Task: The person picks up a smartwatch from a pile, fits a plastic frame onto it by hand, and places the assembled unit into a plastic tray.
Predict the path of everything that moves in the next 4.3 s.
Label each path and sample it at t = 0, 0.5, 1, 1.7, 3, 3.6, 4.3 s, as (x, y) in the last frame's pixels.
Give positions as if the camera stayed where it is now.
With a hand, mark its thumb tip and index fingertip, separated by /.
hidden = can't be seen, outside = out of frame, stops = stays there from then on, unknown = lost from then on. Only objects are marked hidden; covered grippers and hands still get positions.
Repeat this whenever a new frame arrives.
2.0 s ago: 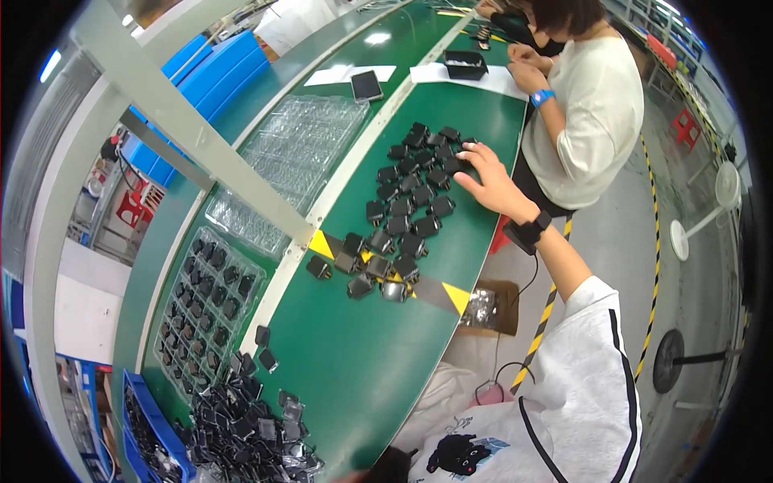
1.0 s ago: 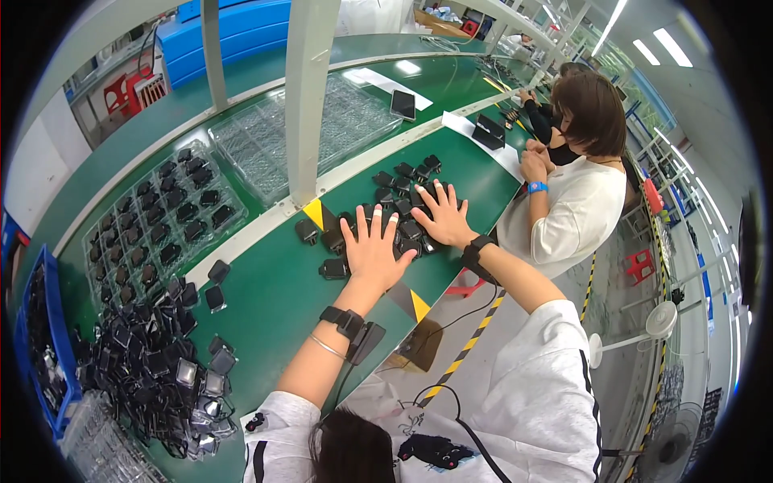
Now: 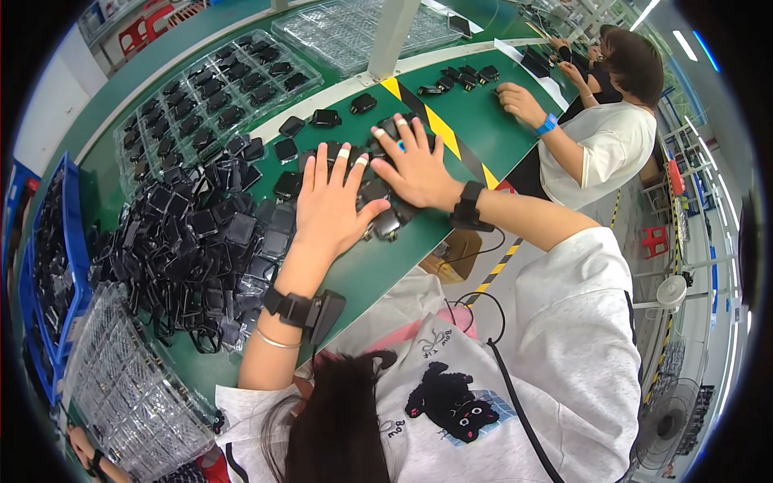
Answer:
large bunch of black smartwatches: (368, 187) (372, 189) (349, 194) stops
small bunch of black smartwatches: (461, 78) (461, 78) (453, 92) (429, 129) (404, 118) stops
left hand: (384, 203)/(361, 156) (403, 160)/(373, 117) (466, 104)/(453, 77) (444, 119)/(426, 97) (402, 244)/(386, 206) (411, 251)/(397, 220) (403, 243)/(395, 215)
right hand: (376, 167)/(378, 131) (416, 122)/(418, 93) (458, 85)/(463, 70) (443, 140)/(443, 114) (402, 234)/(398, 218) (412, 222)/(412, 212) (431, 193)/(429, 193)

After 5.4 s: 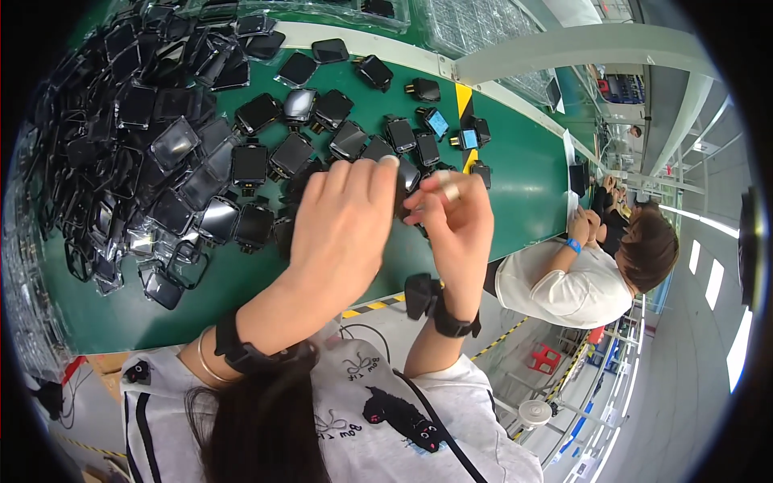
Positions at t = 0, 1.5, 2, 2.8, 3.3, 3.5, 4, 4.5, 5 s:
bunch of clear protective films: hidden hidden hidden hidden hidden hidden hidden (438, 210) (488, 233)
left hand: (368, 211)/(390, 158) (383, 179)/(401, 122) (384, 186)/(399, 117) (388, 125)/(393, 74) (425, 151)/(437, 104) (421, 150)/(435, 105) (417, 183)/(433, 144) (416, 219)/(437, 152) (411, 233)/(444, 176)
right hand: (417, 197)/(423, 191) (394, 167)/(398, 162) (403, 167)/(406, 156) (403, 106)/(412, 105) (438, 135)/(444, 132) (439, 134)/(444, 134) (438, 170)/(443, 167) (442, 203)/(447, 198) (465, 219)/(470, 219)

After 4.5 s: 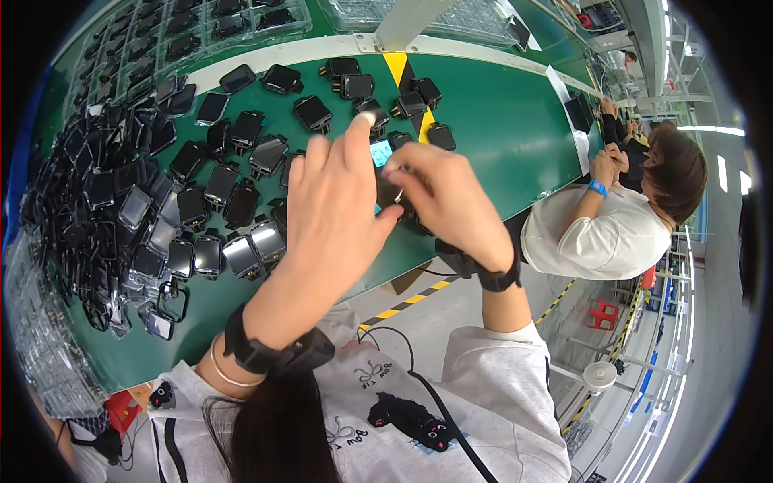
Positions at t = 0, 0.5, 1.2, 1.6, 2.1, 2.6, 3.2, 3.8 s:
bunch of clear protective films: (399, 187) (465, 196) (445, 206) (438, 218) (448, 156) (455, 121) (441, 83) (435, 108)
left hand: (379, 203)/(365, 127) (380, 220)/(387, 149) (417, 224)/(433, 154) (411, 222)/(427, 153) (419, 175)/(435, 118) (433, 141)/(438, 84) (426, 103)/(416, 54) (400, 129)/(408, 65)
right hand: (400, 178)/(405, 172) (431, 188)/(439, 187) (443, 200)/(450, 195) (434, 193)/(434, 191) (442, 149)/(446, 155) (443, 114)/(451, 119) (428, 80)/(435, 84) (417, 101)/(426, 114)

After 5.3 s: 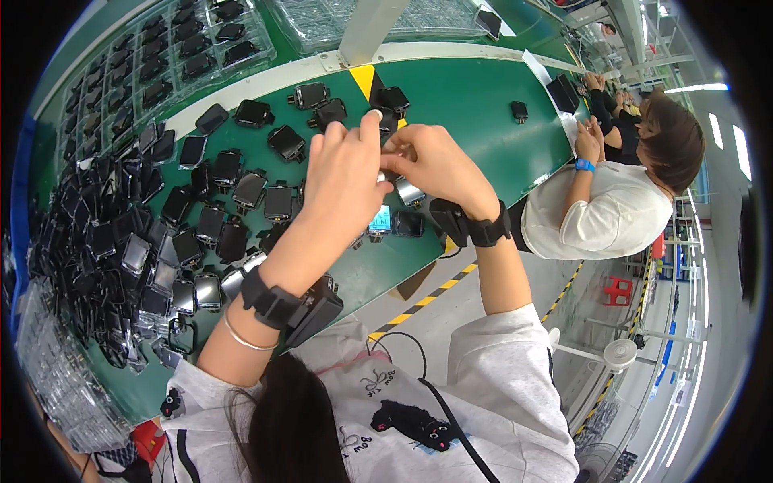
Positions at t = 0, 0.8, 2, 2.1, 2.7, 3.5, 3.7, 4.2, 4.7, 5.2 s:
left hand: (381, 176)/(378, 116) (335, 124)/(338, 79) (321, 106)/(305, 75) (321, 107)/(305, 76) (314, 108)/(287, 75) (246, 176)/(232, 119) (242, 189)/(236, 127) (260, 196)/(243, 140) (266, 188)/(243, 138) (236, 178)/(217, 123)
right hand: (394, 153)/(396, 151) (359, 103)/(377, 109) (317, 80)/(343, 88) (318, 76)/(345, 85) (325, 61)/(345, 78) (337, 155)/(352, 141) (319, 154)/(331, 140) (289, 162)/(296, 156) (267, 160)/(284, 155) (248, 149)/(268, 139)

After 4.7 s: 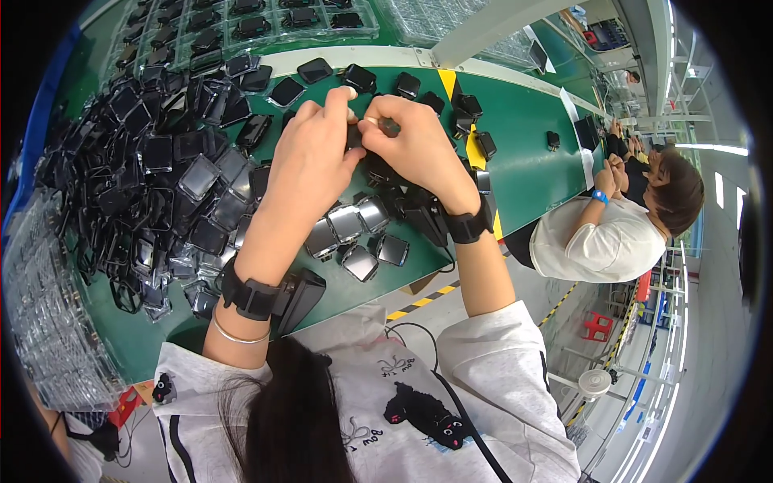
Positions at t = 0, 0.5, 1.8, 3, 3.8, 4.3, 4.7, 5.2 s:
black smartwatch: (248, 234) (248, 234) (248, 234) (248, 234) (248, 234) (248, 234) (248, 234) (217, 269)
left hand: (351, 151)/(349, 98) (322, 135)/(326, 76) (319, 194)/(323, 122) (294, 183)/(298, 114) (369, 157)/(386, 102) (413, 275)/(431, 238) (300, 316)/(305, 311) (231, 268)/(230, 243)
right hand: (364, 125)/(378, 126) (341, 110)/(359, 108) (336, 171)/(348, 161) (319, 148)/(336, 143) (394, 147)/(406, 147) (524, 251)/(523, 247) (430, 241)/(425, 241) (454, 247)/(451, 248)

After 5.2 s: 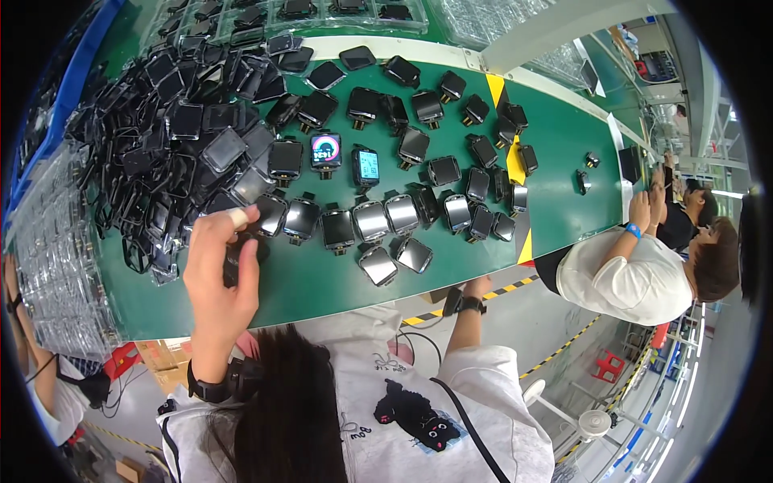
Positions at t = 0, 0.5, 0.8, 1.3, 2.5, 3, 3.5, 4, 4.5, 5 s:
black smartwatch: (236, 235) (276, 208) (128, 218) (207, 255) (129, 207) (198, 261) (213, 256) (261, 248) (287, 268) (296, 277)
black plastic watch frame: (250, 249) (241, 251) (236, 252) (191, 253) (121, 207) (166, 257) (185, 253) (253, 247) (277, 268) (281, 276)
dark screen cover with clear film: (218, 269) (218, 269) (218, 269) hidden (213, 269) (228, 315) (214, 302) (280, 272) (292, 288) (285, 284)
left hand: (252, 238)/(254, 212) (283, 229)/(275, 153) (174, 235)/(134, 171) (224, 270)/(216, 202) (131, 219)/(135, 175) (197, 298)/(216, 210) (216, 301)/(231, 214) (248, 265)/(265, 209) (270, 283)/(290, 219) (290, 315)/(302, 222)
right hand: (489, 267)/(487, 268) (454, 256)/(455, 238) (283, 263)/(273, 242) (247, 284)/(219, 253) (255, 272)/(253, 258) (272, 322)/(264, 342) (279, 324)/(272, 337) (355, 298)/(365, 247) (373, 308)/(372, 251) (333, 280)/(332, 246)

